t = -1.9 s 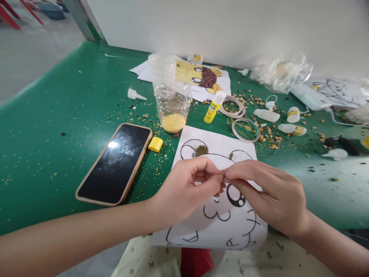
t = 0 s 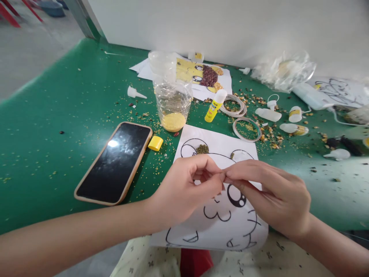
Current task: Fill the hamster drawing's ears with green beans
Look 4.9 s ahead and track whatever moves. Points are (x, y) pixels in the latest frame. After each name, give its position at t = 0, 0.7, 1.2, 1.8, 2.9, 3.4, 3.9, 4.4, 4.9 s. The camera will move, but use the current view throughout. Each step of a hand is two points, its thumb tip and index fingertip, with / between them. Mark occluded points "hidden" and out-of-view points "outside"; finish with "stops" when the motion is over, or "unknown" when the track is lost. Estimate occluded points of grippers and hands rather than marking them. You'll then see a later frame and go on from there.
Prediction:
small piece of tape with green bean: (225, 175) (226, 171) (224, 173) (226, 173) (224, 174) (224, 170) (221, 171) (220, 171) (221, 164)
left hand: (223, 176)/(224, 186) (225, 173)/(227, 183) (225, 175)/(225, 185) (224, 178)/(227, 186) (224, 175)/(226, 185) (223, 169)/(222, 181) (223, 168)/(222, 179) (221, 170)/(221, 180) (219, 165)/(219, 171)
right hand: (236, 176)/(228, 182) (235, 173)/(229, 177) (237, 175)/(229, 181) (236, 175)/(231, 179) (234, 172)/(228, 180) (231, 171)/(229, 176) (230, 170)/(224, 176) (229, 171)/(225, 177) (226, 168)/(233, 170)

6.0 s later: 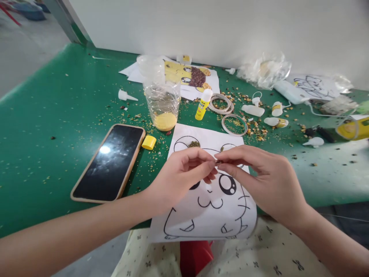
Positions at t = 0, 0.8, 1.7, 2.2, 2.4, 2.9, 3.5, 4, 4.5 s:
small piece of tape with green bean: (217, 162) (223, 171) (220, 180) (222, 181) (222, 181) (220, 179) stops
left hand: (217, 163)/(219, 169) (218, 172)/(222, 188) (218, 185)/(218, 201) (219, 187)/(218, 201) (219, 186)/(220, 202) (216, 186)/(216, 200) (216, 186)/(218, 201) stops
right hand: (224, 164)/(216, 161) (232, 173)/(229, 173) (238, 180)/(224, 191) (238, 179)/(226, 189) (239, 181)/(225, 192) (233, 180)/(222, 186) (238, 177)/(223, 187) (235, 183)/(222, 186) (236, 178)/(223, 186)

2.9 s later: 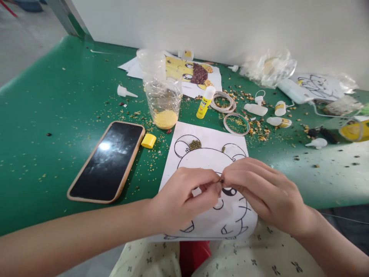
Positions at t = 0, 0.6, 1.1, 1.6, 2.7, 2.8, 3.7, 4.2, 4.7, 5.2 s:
small piece of tape with green bean: (221, 180) (220, 181) (222, 181) (221, 180) (222, 173) (221, 172) (225, 178) stops
left hand: (217, 187)/(217, 202) (218, 187)/(219, 203) (217, 190)/(219, 205) (217, 188)/(218, 205) (224, 173)/(224, 196) (223, 171)/(221, 194) (226, 180)/(222, 201) (226, 183)/(220, 201) stops
right hand: (235, 182)/(224, 188) (241, 179)/(226, 189) (238, 185)/(224, 188) (239, 180)/(225, 188) (238, 173)/(227, 179) (236, 172)/(226, 177) (236, 177)/(227, 185) (237, 179)/(227, 187) (235, 177)/(228, 186) (235, 182)/(225, 187)

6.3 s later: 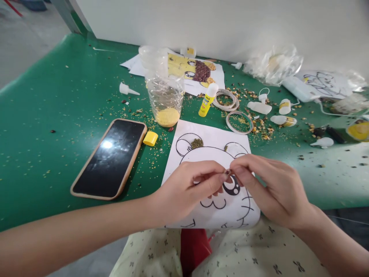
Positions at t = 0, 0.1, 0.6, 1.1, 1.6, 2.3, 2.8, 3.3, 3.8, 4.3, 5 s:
small piece of tape with green bean: (228, 172) (228, 177) (227, 180) (229, 181) (228, 180) (224, 181) (224, 180) (223, 179) (222, 179) (224, 180) (225, 180)
left hand: (227, 175)/(228, 189) (227, 180)/(226, 195) (225, 185)/(218, 201) (222, 188)/(221, 204) (223, 186)/(220, 201) (221, 187)/(219, 203) (221, 189)/(222, 204) (221, 187)/(219, 201) (222, 186)/(219, 203) (219, 189)/(220, 204) (222, 187)/(221, 204)
right hand: (239, 169)/(233, 177) (236, 176)/(235, 187) (234, 184)/(241, 197) (236, 182)/(240, 196) (235, 183)/(240, 196) (229, 186)/(235, 199) (231, 183)/(235, 198) (228, 180)/(233, 193) (226, 183)/(233, 197) (227, 178)/(236, 194) (232, 181)/(237, 196)

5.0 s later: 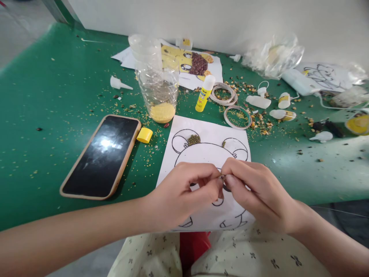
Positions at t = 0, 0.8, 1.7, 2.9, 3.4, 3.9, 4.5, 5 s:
small piece of tape with green bean: (222, 178) (219, 168) (220, 174) (221, 176) (219, 172) (219, 174) (220, 172) (221, 164)
left hand: (218, 184)/(217, 202) (218, 173)/(219, 190) (217, 177)/(213, 199) (220, 178)/(216, 200) (221, 178)/(217, 197) (220, 178)/(218, 200) (222, 176)/(223, 198) (221, 168)/(224, 190)
right hand: (229, 178)/(234, 194) (226, 173)/(226, 181) (237, 169)/(226, 181) (240, 173)/(226, 184) (231, 173)/(223, 180) (239, 175)/(222, 184) (235, 175)/(224, 180) (233, 156)/(231, 161)

